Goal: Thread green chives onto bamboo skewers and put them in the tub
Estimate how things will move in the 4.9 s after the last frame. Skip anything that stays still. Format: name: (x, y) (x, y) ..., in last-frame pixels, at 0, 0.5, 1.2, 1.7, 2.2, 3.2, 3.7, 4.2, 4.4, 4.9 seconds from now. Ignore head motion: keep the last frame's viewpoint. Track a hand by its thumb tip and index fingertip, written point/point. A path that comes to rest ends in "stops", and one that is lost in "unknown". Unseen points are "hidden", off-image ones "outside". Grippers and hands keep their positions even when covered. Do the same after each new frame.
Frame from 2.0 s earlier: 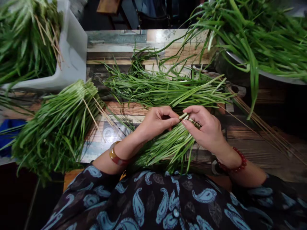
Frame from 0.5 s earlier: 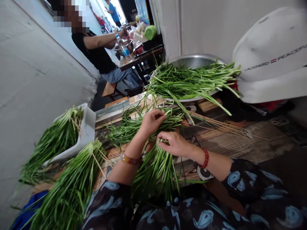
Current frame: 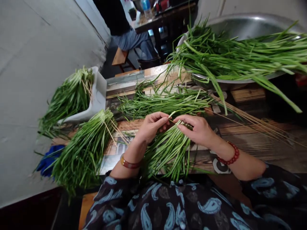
single green chive stalk: (167, 119) (166, 120) (168, 119) (168, 120) (169, 119) (172, 125) hidden hidden hidden hidden
single green chive stalk: hidden hidden hidden hidden hidden hidden (175, 105) (168, 104) (168, 116) (168, 117)
left hand: (170, 118)/(169, 120) (168, 120)/(171, 120) (170, 120)/(170, 122) (170, 121)/(170, 122) (170, 122)/(171, 123) (174, 125)/(173, 132) (181, 106)/(183, 106) (176, 107)/(173, 107) (170, 117)/(168, 119) (170, 118)/(170, 120)

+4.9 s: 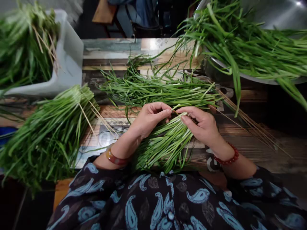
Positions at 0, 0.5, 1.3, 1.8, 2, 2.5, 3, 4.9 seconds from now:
bamboo skewer threaded with green chives: (169, 137) (169, 137) (170, 138) (169, 138) (168, 138) (170, 140) (169, 137) (161, 152)
single green chive stalk: (172, 110) (172, 111) (173, 110) (173, 112) (173, 111) (175, 116) hidden hidden
left hand: (175, 113)/(172, 114) (175, 113)/(174, 114) (175, 113)/(173, 114) (175, 114)/(174, 116) (176, 115)/(173, 117) (181, 121)/(179, 124) (178, 116)/(172, 120) (169, 135)/(164, 125)
right hand: (182, 118)/(176, 114) (183, 119)/(175, 113) (183, 119)/(174, 112) (183, 119)/(177, 112) (182, 119)/(179, 110) (179, 121)/(178, 109) (180, 117)/(178, 117) (183, 136)/(180, 132)

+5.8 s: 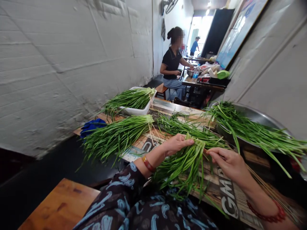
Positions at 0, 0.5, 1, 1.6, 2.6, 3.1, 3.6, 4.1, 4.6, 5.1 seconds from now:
bamboo skewer threaded with green chives: (187, 160) (189, 166) (192, 122) (137, 117) (126, 131) (122, 124) stops
left hand: (196, 143)/(196, 147) (200, 150)/(198, 153) (169, 150)/(172, 145) (125, 139)/(131, 135) (143, 131)/(143, 118) (144, 103)/(144, 103) (151, 96)/(150, 99) (150, 98)/(149, 98) (145, 94)/(145, 97) (158, 105)/(158, 110)
right hand: (211, 153)/(207, 155) (215, 158)/(212, 158) (227, 121)/(221, 122) (147, 103)/(148, 107) (147, 131)/(148, 130) (179, 138)/(178, 138) (190, 145)/(188, 144) (187, 147)/(185, 147) (186, 147)/(184, 148) (167, 111)/(166, 108)

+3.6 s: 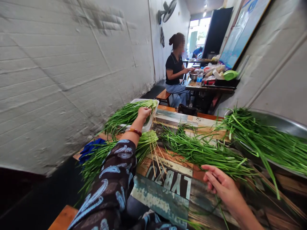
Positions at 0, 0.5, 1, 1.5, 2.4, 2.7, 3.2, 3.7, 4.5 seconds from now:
bamboo skewer threaded with green chives: (134, 111) (133, 110) (133, 111) (138, 115) outside (228, 207) (219, 183) (218, 181) (221, 187)
left hand: (154, 109)/(152, 113) (153, 111)/(151, 111) (147, 108)/(147, 110) (161, 125)/(162, 130) outside/(260, 199) (227, 179)/(218, 177) (237, 167)/(227, 167) (233, 170)/(229, 173) (236, 177)/(233, 184)
right hand: (205, 172)/(201, 168) (202, 177)/(198, 172) (201, 178)/(197, 174) (172, 134)/(171, 128) outside (253, 188)/(249, 190) (242, 171)/(234, 171) (239, 174)/(233, 178) (241, 184)/(236, 187)

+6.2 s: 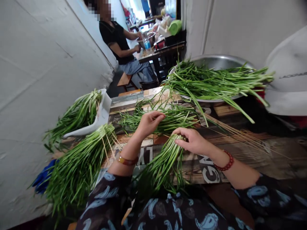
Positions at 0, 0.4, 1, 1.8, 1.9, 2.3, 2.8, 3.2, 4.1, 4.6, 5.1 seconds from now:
bamboo skewer threaded with green chives: (164, 160) (167, 156) (169, 146) (169, 149) stops
single green chive stalk: hidden (174, 113) (165, 110) (171, 126) (171, 126) (173, 127) (172, 126) (172, 125) (173, 127) (174, 128) (175, 129)
left hand: (164, 116)/(166, 117) (175, 114)/(176, 115) (165, 111)/(164, 112) (172, 126)/(173, 127) (172, 126)/(173, 127) (173, 126)/(174, 127) (173, 126)/(174, 127) (173, 127)/(173, 127) (171, 127)/(174, 127) (171, 130)/(174, 132) (171, 129)/(174, 130)
right hand: (176, 140)/(174, 139) (175, 139)/(173, 139) (180, 130)/(177, 129) (181, 132)/(174, 129) (180, 132)/(174, 129) (180, 132)/(173, 130) (180, 133)/(172, 129) (180, 133)/(171, 131) (179, 132)/(171, 129) (179, 131)/(174, 124) (180, 131)/(176, 128)

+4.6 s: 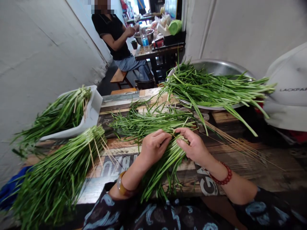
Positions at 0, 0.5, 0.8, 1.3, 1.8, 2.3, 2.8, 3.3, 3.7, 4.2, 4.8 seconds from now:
single green chive stalk: hidden hidden hidden (160, 118) (156, 104) (171, 130) (171, 133) stops
left hand: (170, 138)/(173, 140) (169, 137)/(172, 138) (166, 122)/(169, 120) (160, 119)/(161, 119) (158, 107)/(154, 107) (173, 132)/(174, 133) (173, 135)/(173, 133) (172, 134)/(173, 133) (172, 134)/(172, 134) (172, 134)/(172, 135) (173, 136)/(171, 138)
right hand: (178, 140)/(173, 132) (179, 140)/(175, 137) (178, 140)/(176, 137) (178, 141)/(176, 138) (178, 141)/(175, 138) (179, 140)/(175, 136) stops

